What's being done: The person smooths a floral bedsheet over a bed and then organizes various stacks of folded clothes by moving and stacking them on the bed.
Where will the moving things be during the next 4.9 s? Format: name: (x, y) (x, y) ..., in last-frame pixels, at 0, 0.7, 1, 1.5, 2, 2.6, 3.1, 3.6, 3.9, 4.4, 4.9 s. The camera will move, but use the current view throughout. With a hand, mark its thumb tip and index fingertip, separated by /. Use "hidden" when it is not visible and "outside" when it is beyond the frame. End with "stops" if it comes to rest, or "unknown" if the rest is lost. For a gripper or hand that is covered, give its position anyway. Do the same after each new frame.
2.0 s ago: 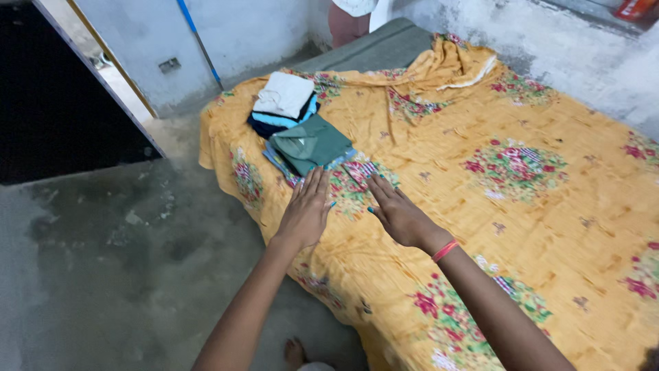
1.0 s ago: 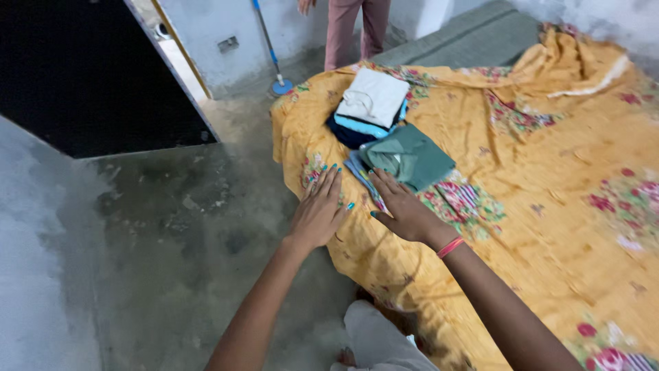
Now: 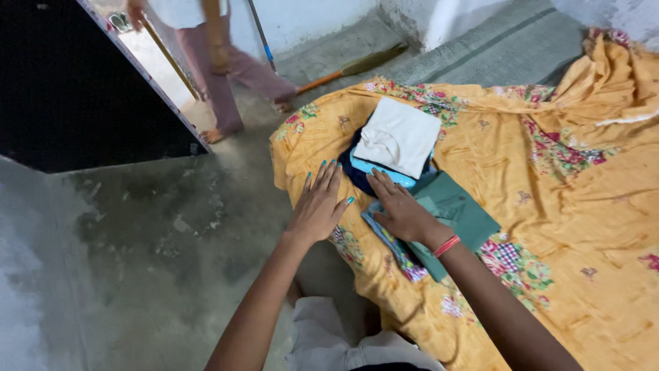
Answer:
left hand: (347, 200)/(336, 165) (315, 109)/(308, 86) (311, 73)/(306, 54) (296, 38)/(290, 18) (322, 47)/(326, 30) (347, 36)/(352, 23) (376, 21)/(386, 12) (415, 22)/(429, 17) (447, 16)/(463, 14) (464, 22)/(483, 22) (505, 41)/(520, 47)
right hand: (373, 217)/(371, 174) (336, 127)/(337, 92) (332, 90)/(333, 59) (311, 55)/(313, 28) (335, 63)/(347, 37) (354, 60)/(366, 37) (375, 48)/(393, 32) (407, 52)/(428, 44) (435, 43)/(460, 37) (450, 45)/(470, 48) (516, 100)/(523, 109)

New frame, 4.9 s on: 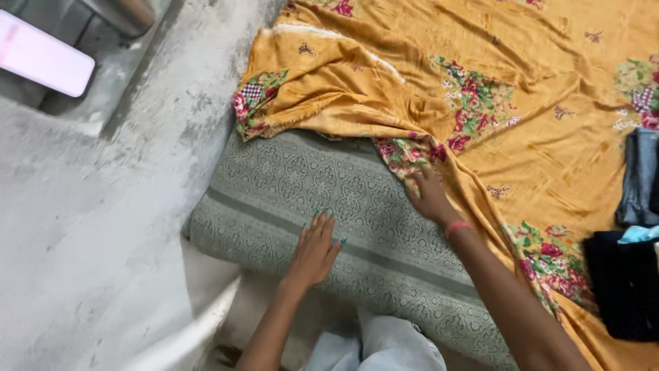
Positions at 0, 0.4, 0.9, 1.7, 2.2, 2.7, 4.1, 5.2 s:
yellow floral bedsheet: (505, 113) (479, 109) (450, 114) (417, 117) (410, 122) (389, 114) (368, 115) (433, 109)
left hand: (339, 242)/(330, 217) (319, 216)/(315, 196) (279, 213)/(281, 194) (261, 184)/(277, 154) (234, 253)/(230, 257) (226, 175)/(235, 158) (176, 218)/(174, 205) (223, 225)/(200, 200)
right hand: (405, 187)/(406, 173) (385, 167)/(389, 171) (376, 151)/(380, 141) (312, 256)/(326, 242) (329, 258)/(328, 246) (320, 267)/(325, 254) (322, 261)/(328, 253) (344, 264)/(349, 254)

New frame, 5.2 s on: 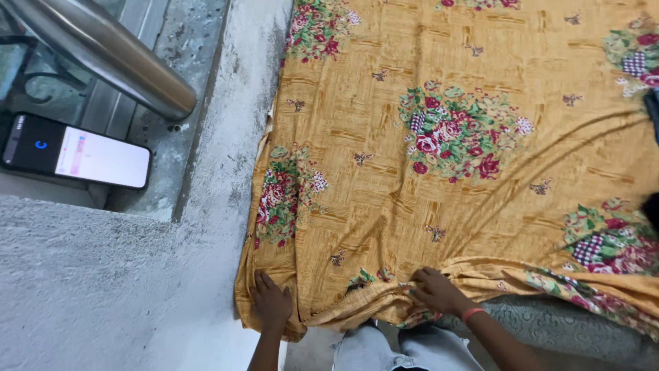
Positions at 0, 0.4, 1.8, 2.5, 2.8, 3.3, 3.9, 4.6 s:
yellow floral bedsheet: (458, 139) (458, 142) (432, 178) (420, 190) (408, 193) (422, 199) (414, 173) (414, 176)
left hand: (288, 288)/(260, 272) (292, 290)/(265, 275) (247, 273)/(252, 279) (260, 318)/(262, 318) (329, 325)/(321, 292) (341, 353)/(353, 341) (290, 184)/(284, 172) (270, 150)/(265, 149)
right hand: (414, 291)/(413, 281) (443, 281)/(443, 259) (469, 316)/(474, 313) (478, 312)/(486, 310) (421, 327)/(431, 294) outside (381, 199)/(398, 181) (381, 198)/(400, 180)

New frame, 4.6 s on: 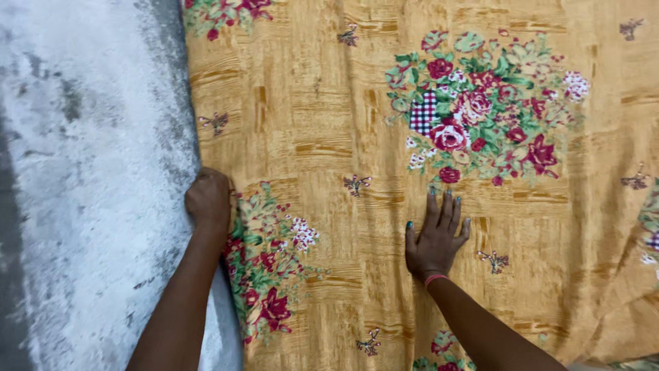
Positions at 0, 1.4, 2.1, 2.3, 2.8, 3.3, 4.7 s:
yellow floral bedsheet: (438, 165) (445, 212) (435, 211) (423, 199) (417, 195) (416, 195) (438, 197)
left hand: (209, 176)/(201, 176) (406, 297)/(387, 259) (404, 296)/(385, 258) (404, 294)/(385, 256) (401, 290)/(382, 253) (399, 290)/(381, 253) (391, 286)/(377, 250)
right hand: (410, 224)/(435, 193) (525, 326)/(546, 326) (641, 350)/outside outside (627, 360)/outside outside outside

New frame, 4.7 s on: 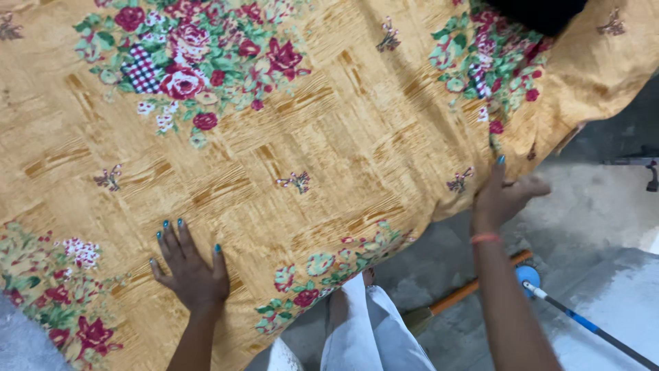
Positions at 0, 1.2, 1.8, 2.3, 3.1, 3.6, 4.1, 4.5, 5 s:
yellow floral bedsheet: (247, 144) (300, 92) (302, 70) (320, 59) (295, 90) (294, 95) (290, 109) (308, 101) (294, 122)
left hand: (220, 247)/(180, 222) (527, 67)/(513, 27) (522, 83)/(502, 44) (517, 93)/(494, 54) (526, 94)/(498, 59) (528, 95)/(495, 62) (525, 88)/(499, 54) (531, 73)/(503, 32) (311, 245)/(291, 259)
right hand: (501, 164)/(535, 171) (600, 139)/(604, 156) outside outside outside outside/(655, 12) (537, 150)/(529, 145) (515, 172)/(517, 156) (394, 220)/(404, 207)

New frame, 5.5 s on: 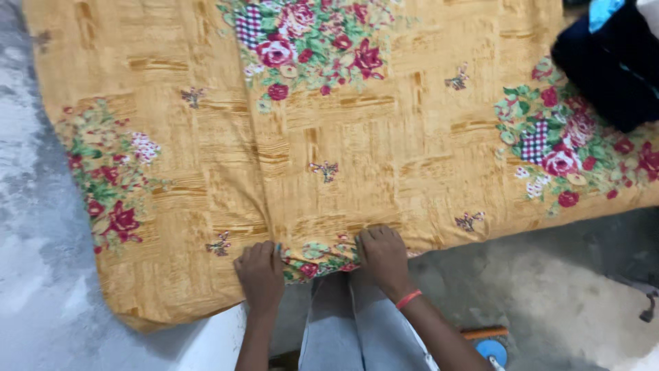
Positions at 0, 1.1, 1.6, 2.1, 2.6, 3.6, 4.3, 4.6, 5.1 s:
yellow floral bedsheet: (319, 118) (286, 99) (275, 106) (276, 104) (260, 103) (275, 102) (272, 102) (272, 95) (270, 64)
left hand: (278, 250)/(274, 245) (91, 295)/(95, 297) (126, 297)/(131, 292) (144, 305)/(156, 300) (124, 311)/(124, 306) (116, 297)/(116, 297) (104, 299)/(98, 300) (115, 299)/(98, 303) (119, 171)/(73, 145)
right hand: (357, 239)/(363, 238) (258, 274)/(261, 258) (209, 297)/(205, 285) (171, 310)/(162, 301) (216, 276)/(214, 267) (259, 272)/(259, 250) (260, 264)/(254, 251) (259, 261)/(255, 253) (233, 204)/(239, 179)

